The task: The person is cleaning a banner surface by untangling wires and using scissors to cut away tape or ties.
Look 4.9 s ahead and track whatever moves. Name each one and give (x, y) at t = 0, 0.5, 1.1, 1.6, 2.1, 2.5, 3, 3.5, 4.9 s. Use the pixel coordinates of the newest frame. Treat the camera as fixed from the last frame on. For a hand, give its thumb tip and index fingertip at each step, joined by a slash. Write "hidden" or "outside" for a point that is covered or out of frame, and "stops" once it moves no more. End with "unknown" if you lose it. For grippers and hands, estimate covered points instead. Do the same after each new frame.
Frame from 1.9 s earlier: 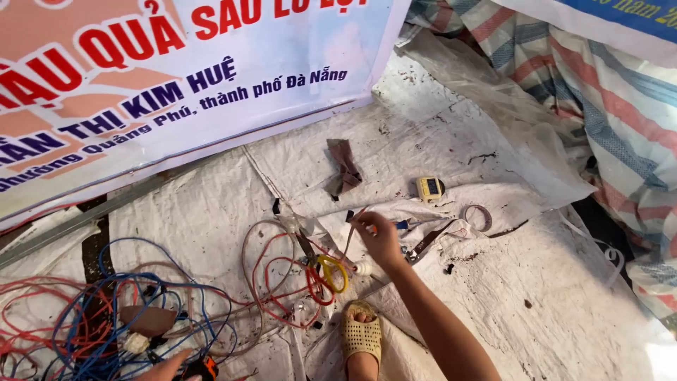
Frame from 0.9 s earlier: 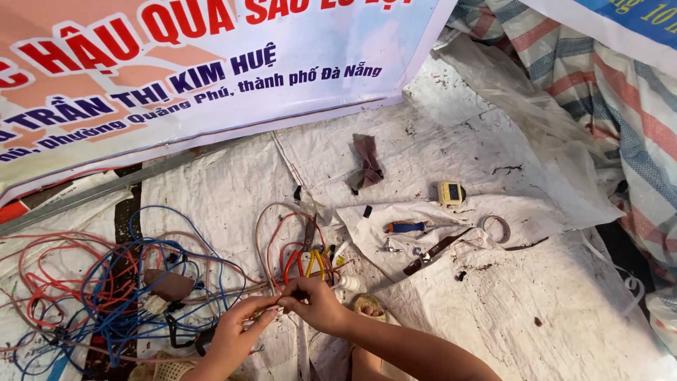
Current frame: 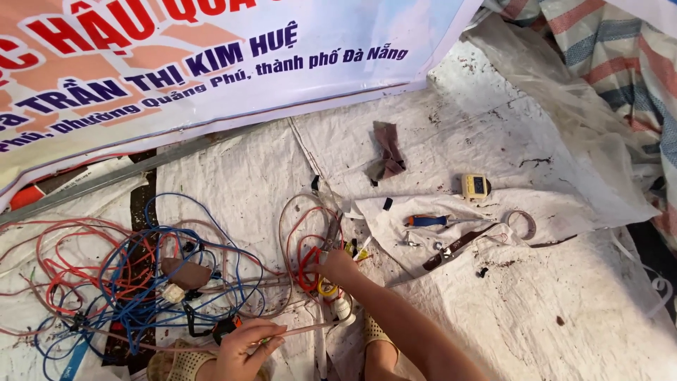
scissors with red and yellow handles: (327, 252) (324, 250) (323, 255) (336, 250) (357, 257) (384, 241) outside hidden hidden
pinkish-grey cable with red and green wire ends: (291, 331) (298, 334) (291, 330) (286, 328) (284, 323) (155, 281) outside outside (175, 354)
left hand: (279, 341)/(283, 330) (286, 347)/(290, 335) (277, 335)/(280, 328) (272, 331)/(275, 325) (267, 325)/(271, 319) (136, 278)/(130, 267) outside outside outside/(142, 332)
right hand: (309, 270)/(335, 274) (314, 268)/(329, 278) (332, 257)/(335, 273) (361, 242)/(360, 272) (386, 261)/(363, 278) (372, 261)/(373, 238) (382, 327)/(381, 281) outside (231, 339)/(268, 312)

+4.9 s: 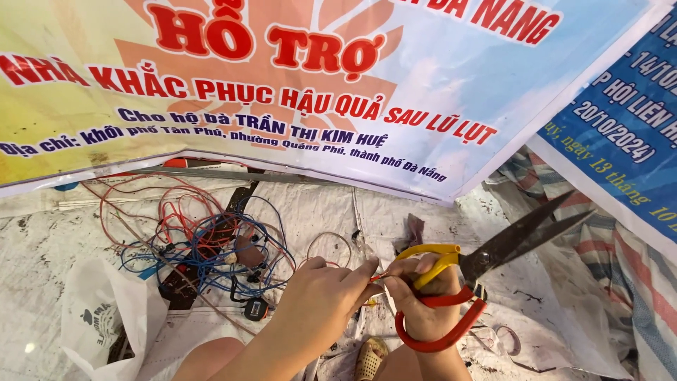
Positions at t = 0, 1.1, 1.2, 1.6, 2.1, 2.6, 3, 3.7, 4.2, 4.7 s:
scissors with red and yellow handles: (471, 269) (452, 258) (451, 260) (465, 272) (475, 284) (465, 268) (449, 251) (453, 256) (457, 257) (469, 259)
pinkish-grey cable with red and green wire ends: (374, 278) (374, 278) (370, 275) (371, 277) (379, 280) (385, 292) (384, 286) (377, 272) stops
left hand: (376, 290)/(372, 262) (370, 294)/(376, 287) (368, 291)/(371, 289) (369, 290)/(377, 283) (373, 293)/(380, 268) (375, 305)/(386, 290) (370, 299)/(378, 287) (369, 285)/(377, 260) (372, 287)/(377, 257) (374, 287)/(376, 262)
right hand: (391, 285)/(421, 274) (394, 284)/(414, 268) (394, 285)/(413, 267) (389, 294)/(416, 275) (396, 291)/(425, 274) (400, 289)/(417, 271) (403, 278)/(413, 262) (398, 287)/(414, 268) (397, 274)/(416, 261) (400, 274)/(424, 263)

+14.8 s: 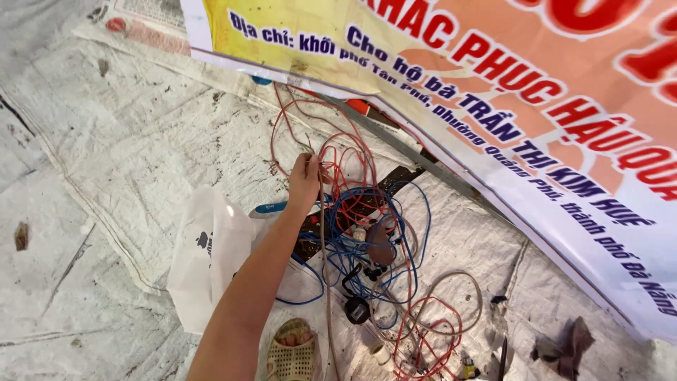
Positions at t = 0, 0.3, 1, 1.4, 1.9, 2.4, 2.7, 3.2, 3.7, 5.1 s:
pinkish-grey cable with red and green wire ends: (322, 196) (359, 201) hidden outside outside outside outside outside outside outside
left hand: (315, 157)/(321, 161) (360, 163)/(364, 152) unknown

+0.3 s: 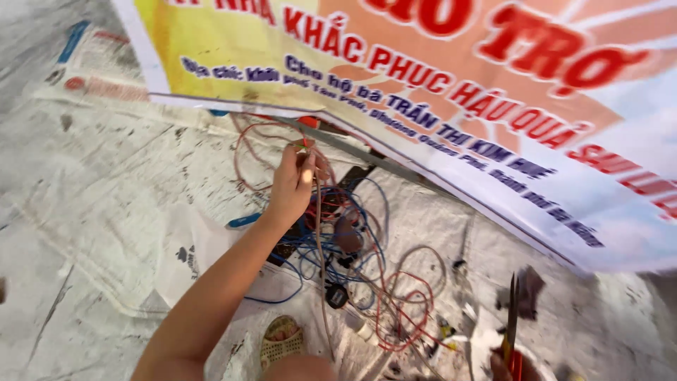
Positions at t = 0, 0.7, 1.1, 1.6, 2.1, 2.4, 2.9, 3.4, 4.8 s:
pinkish-grey cable with red and green wire ends: (318, 190) outside outside outside outside stops
left hand: (313, 159)/(315, 151) outside outside outside outside outside outside outside outside

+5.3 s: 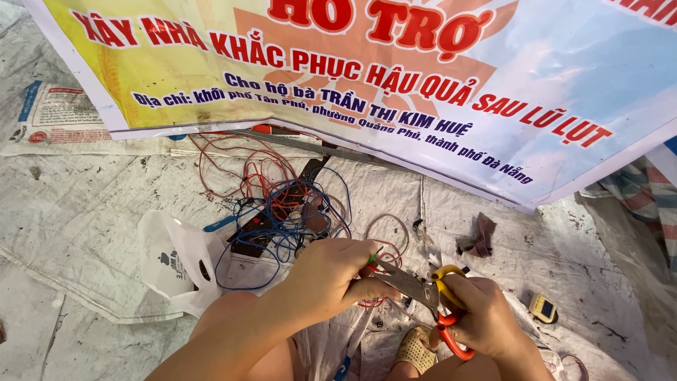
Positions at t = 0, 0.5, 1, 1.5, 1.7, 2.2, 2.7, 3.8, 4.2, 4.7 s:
left hand: (395, 299)/(369, 270) (395, 300)/(370, 272) (394, 302)/(367, 272) (398, 295)/(363, 285) (401, 297)/(358, 291) (403, 292)/(357, 290) (401, 309)/(360, 275) (402, 300)/(379, 263) stops
right hand: (438, 318)/(442, 289) (439, 318)/(441, 287) (433, 321)/(439, 284) (430, 308)/(435, 295) (425, 312)/(437, 300) (430, 316)/(437, 286) (433, 319)/(441, 288) (430, 321)/(446, 281) (423, 335)/(445, 279) (426, 331)/(442, 282)

